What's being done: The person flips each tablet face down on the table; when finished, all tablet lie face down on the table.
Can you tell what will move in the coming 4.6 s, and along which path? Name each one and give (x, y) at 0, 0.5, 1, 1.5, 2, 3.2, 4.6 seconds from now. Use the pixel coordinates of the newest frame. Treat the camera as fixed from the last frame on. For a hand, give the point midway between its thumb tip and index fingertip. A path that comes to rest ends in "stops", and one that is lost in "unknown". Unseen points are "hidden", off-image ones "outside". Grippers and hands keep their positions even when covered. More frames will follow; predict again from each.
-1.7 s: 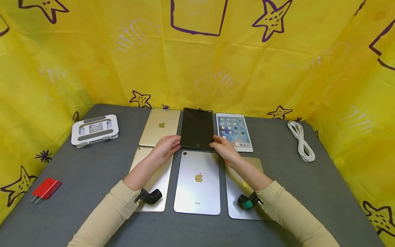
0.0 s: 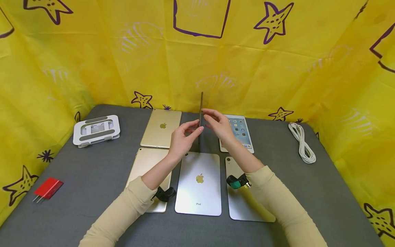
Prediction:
dark gray tablet: (201, 121) (202, 121) (205, 122) (210, 124) (212, 125) (200, 130) (198, 130)
left hand: (199, 125) (200, 126) (201, 135) (200, 143) (198, 142) (189, 142) (198, 138)
right hand: (201, 112) (199, 113) (206, 114) (217, 117) (223, 122) (215, 136) (220, 135)

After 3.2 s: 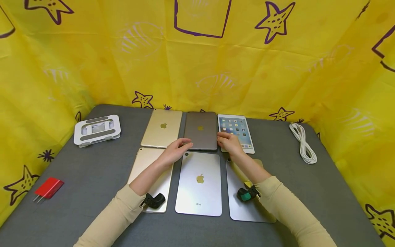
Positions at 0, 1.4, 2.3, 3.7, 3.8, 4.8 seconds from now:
gold tablet with white front: (236, 133) (236, 133) (236, 133) (235, 132) (234, 132) (227, 126)
left hand: (189, 142) (198, 138) (221, 144) (221, 143) (221, 143) (220, 127)
right hand: (216, 136) (221, 135) (254, 145) (251, 148) (251, 148) (229, 144)

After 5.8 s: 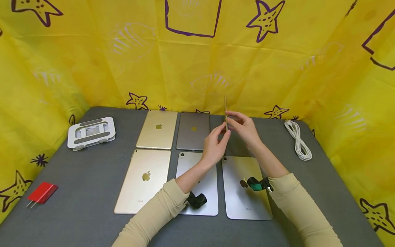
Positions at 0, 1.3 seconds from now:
gold tablet with white front: (226, 123) (238, 129)
left hand: (226, 127) (227, 144)
right hand: (225, 115) (250, 123)

